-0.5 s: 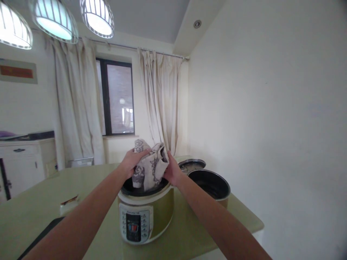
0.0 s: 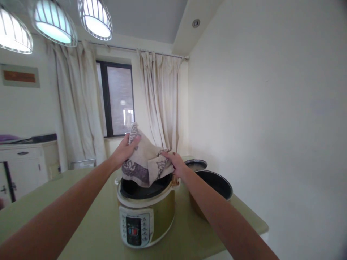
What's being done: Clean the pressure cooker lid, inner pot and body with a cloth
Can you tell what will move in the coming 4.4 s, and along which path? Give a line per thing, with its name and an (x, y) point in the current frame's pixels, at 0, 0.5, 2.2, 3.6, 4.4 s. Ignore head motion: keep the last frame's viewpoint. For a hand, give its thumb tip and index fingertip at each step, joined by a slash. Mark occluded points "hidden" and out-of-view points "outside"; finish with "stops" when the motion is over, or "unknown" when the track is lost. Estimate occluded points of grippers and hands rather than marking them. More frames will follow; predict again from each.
beige patterned cloth: (145, 162) (149, 158) (135, 212) hidden (147, 182)
left hand: (141, 136)/(138, 137) (138, 157)/(130, 147) (141, 200)/(138, 195) unknown
right hand: (162, 153)/(163, 153) (172, 152)/(170, 141) (160, 172)/(161, 176) (164, 175)/(160, 182) (162, 178)/(161, 186)

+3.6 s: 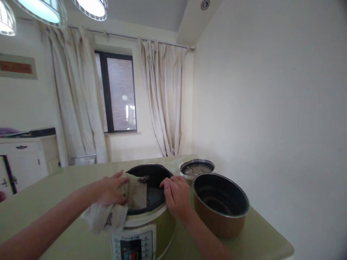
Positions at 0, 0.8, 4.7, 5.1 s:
beige patterned cloth: hidden (147, 185) (156, 182) (140, 187)

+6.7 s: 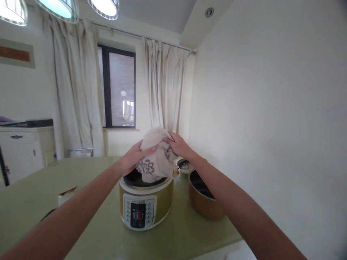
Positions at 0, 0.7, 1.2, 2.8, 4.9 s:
beige patterned cloth: (156, 155) (150, 163) (148, 167) (164, 182) (145, 170)
left hand: (158, 147)/(156, 141) (133, 166)/(132, 164) (132, 169)/(133, 165) (130, 164)/(132, 162) (129, 165)/(132, 162)

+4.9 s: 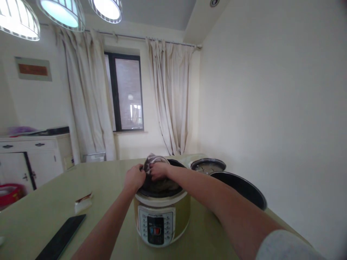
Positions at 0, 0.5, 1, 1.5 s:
beige patterned cloth: (157, 176) (171, 188) (158, 191) (162, 179)
right hand: (157, 178)/(157, 182) (159, 195)/(161, 195) (159, 197)/(159, 199) (155, 177)/(151, 180)

